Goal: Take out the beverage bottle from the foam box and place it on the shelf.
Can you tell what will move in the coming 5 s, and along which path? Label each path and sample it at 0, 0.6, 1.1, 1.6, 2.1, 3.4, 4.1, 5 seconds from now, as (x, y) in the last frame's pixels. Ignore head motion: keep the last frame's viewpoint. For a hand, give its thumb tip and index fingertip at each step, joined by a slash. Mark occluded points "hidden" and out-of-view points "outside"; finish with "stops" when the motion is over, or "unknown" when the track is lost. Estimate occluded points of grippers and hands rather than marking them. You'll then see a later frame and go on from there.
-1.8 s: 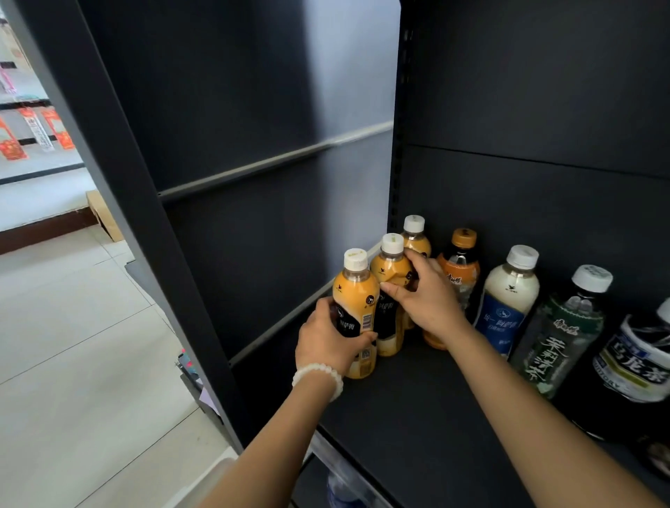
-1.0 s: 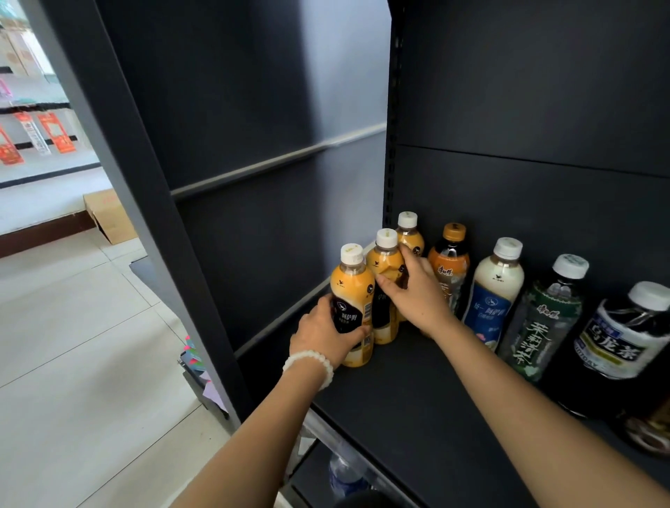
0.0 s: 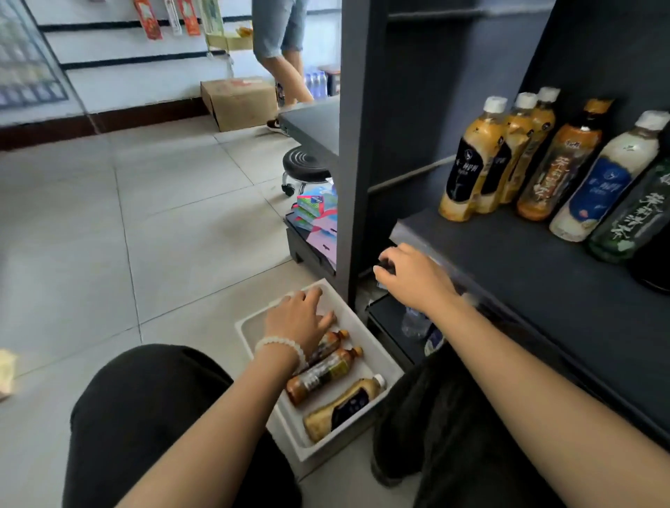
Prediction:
yellow milk tea bottle with black label: (342, 408) (342, 408) (353, 398) (348, 404) (337, 361) (466, 168) (459, 162) (456, 166)
orange-capped tea bottle: (322, 375) (322, 375) (321, 380) (316, 369) (318, 304) (590, 150) (545, 158) (551, 157)
left hand: (332, 305)/(321, 290) (329, 375)/(322, 373) (354, 400)/(342, 393) (355, 414)/(341, 397) (338, 385)/(330, 352) (479, 187)/(456, 141) (470, 184)/(448, 147) (458, 198)/(441, 166)
right hand: (375, 263)/(379, 254) (339, 341)/(346, 347) (330, 350)/(339, 354) (319, 348)/(341, 330) (316, 288)/(337, 262) (564, 142)/(626, 77) (536, 135)/(574, 95) (546, 133)/(581, 94)

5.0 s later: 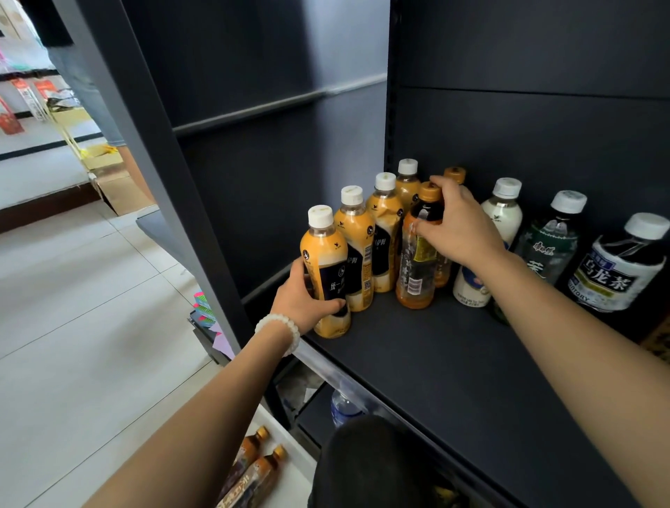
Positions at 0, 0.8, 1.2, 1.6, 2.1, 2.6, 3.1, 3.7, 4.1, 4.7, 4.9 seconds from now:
yellow milk tea bottle with black label: (327, 272) (326, 272) (320, 270) (319, 269) (323, 271) (322, 269) (323, 270) (319, 256) stops
orange-capped tea bottle: (254, 481) (254, 481) (254, 481) (254, 481) (254, 481) (254, 481) (254, 481) (254, 481) (254, 481) (258, 496) (259, 504)
orange-capped tea bottle: (244, 456) (244, 456) (244, 456) (244, 456) (244, 456) (244, 456) (244, 456) (244, 456) (244, 456) (227, 471) (234, 471)
left hand: (344, 300)/(319, 262) (344, 298)/(318, 262) (345, 285)/(314, 252) (344, 283)/(309, 250) (345, 286)/(313, 253) (342, 286)/(316, 257) (343, 288)/(312, 256) (224, 381)/(218, 354) (156, 506)/(156, 478) (215, 482)/(207, 470) (232, 474)/(222, 454)
right hand: (411, 217)/(433, 171) (400, 219)/(434, 183) (403, 225)/(427, 195) (402, 219)/(430, 197) (405, 214)/(435, 194) (404, 217)/(432, 195) (403, 226)/(439, 195) (269, 382)/(284, 365) (214, 467)/(231, 453) (248, 468)/(273, 449) (250, 462)/(277, 453)

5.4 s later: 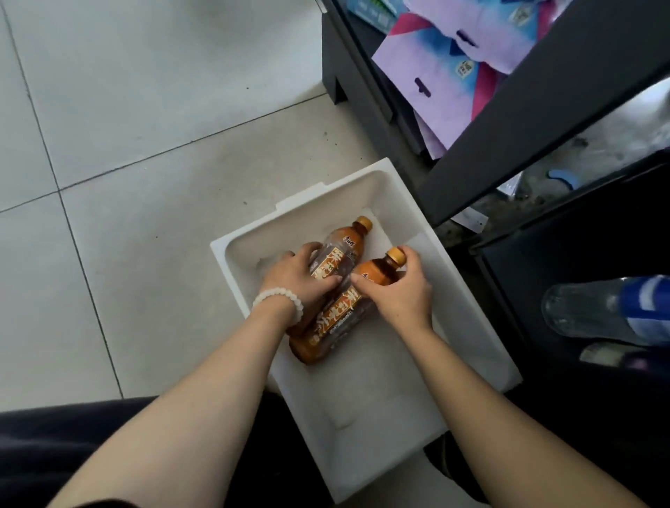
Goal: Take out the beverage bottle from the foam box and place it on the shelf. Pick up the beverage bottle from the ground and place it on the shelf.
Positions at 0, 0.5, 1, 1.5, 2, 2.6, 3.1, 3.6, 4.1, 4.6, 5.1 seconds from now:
orange-capped tea bottle: (343, 308) (444, 260) hidden hidden hidden hidden hidden hidden hidden hidden hidden
orange-capped tea bottle: (329, 267) (359, 256) hidden hidden hidden hidden hidden hidden hidden hidden hidden
left hand: (340, 274)/(317, 241) (402, 285)/(345, 202) unknown
right hand: (355, 274)/(398, 243) (456, 266)/(611, 115) unknown

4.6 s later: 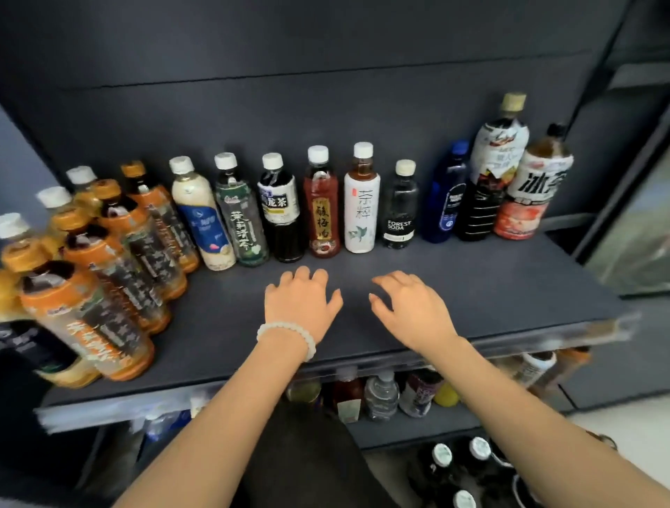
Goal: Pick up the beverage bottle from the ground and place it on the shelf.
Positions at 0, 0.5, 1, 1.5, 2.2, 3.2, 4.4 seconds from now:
light green milk tea bottle: hidden outside outside outside outside outside (125, 259)
cream milk tea bottle with blue label: hidden outside outside outside outside outside (179, 224)
left hand: (337, 285)/(321, 273) (521, 389)/(495, 361) outside outside outside (562, 500)/(542, 490) (115, 202)/(122, 209)
right hand: (370, 291)/(371, 272) (600, 421)/(603, 409) outside outside outside (626, 447)/(649, 462) (166, 166)/(187, 173)

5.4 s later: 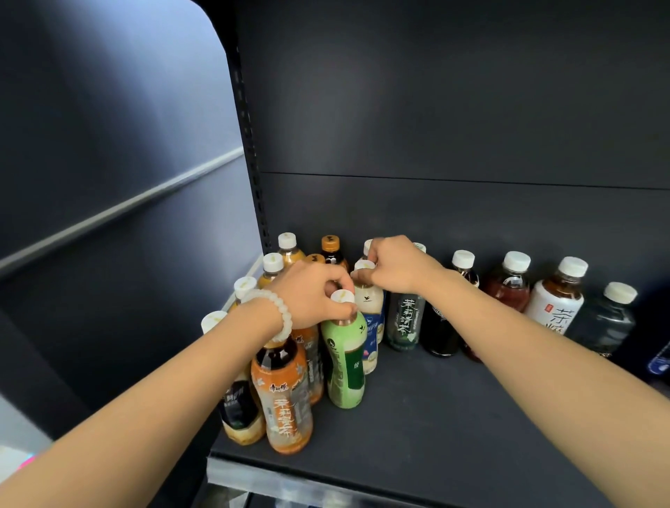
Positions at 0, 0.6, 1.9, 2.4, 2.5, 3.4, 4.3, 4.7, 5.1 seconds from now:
light green milk tea bottle: (344, 351) (346, 347) (353, 352) (360, 377) stops
left hand: (357, 311)/(351, 300) (359, 312)/(353, 293) (368, 307)/(355, 287) (386, 302)/(366, 298) (401, 325)/(376, 325) outside outside outside outside
right hand: (351, 271)/(372, 265) (355, 273)/(366, 269) (357, 273)/(363, 268) (416, 295)/(418, 286) (451, 320)/(451, 303) outside outside outside outside

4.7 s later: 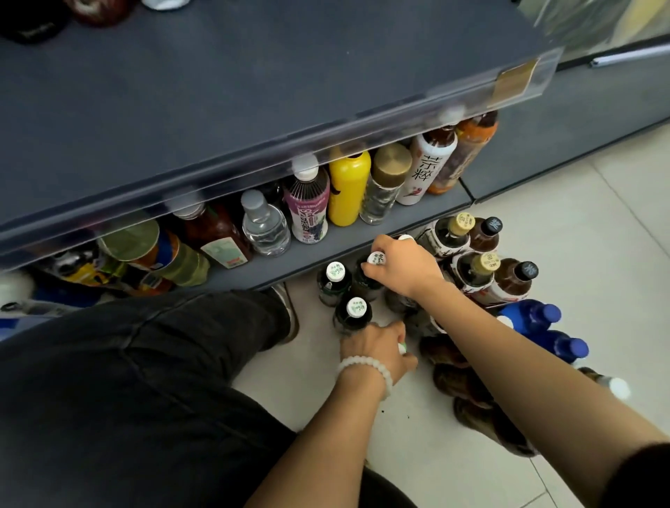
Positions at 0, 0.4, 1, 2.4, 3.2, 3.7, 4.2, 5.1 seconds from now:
light green milk tea bottle: (399, 349) (388, 408) hidden hidden hidden hidden hidden hidden
dark green tea bottle: (371, 274) (381, 277) (96, 74) outside outside outside outside outside
left hand: (408, 349)/(399, 341) (414, 365)/(401, 352) unknown
right hand: (365, 261)/(376, 247) (369, 242)/(379, 223) unknown

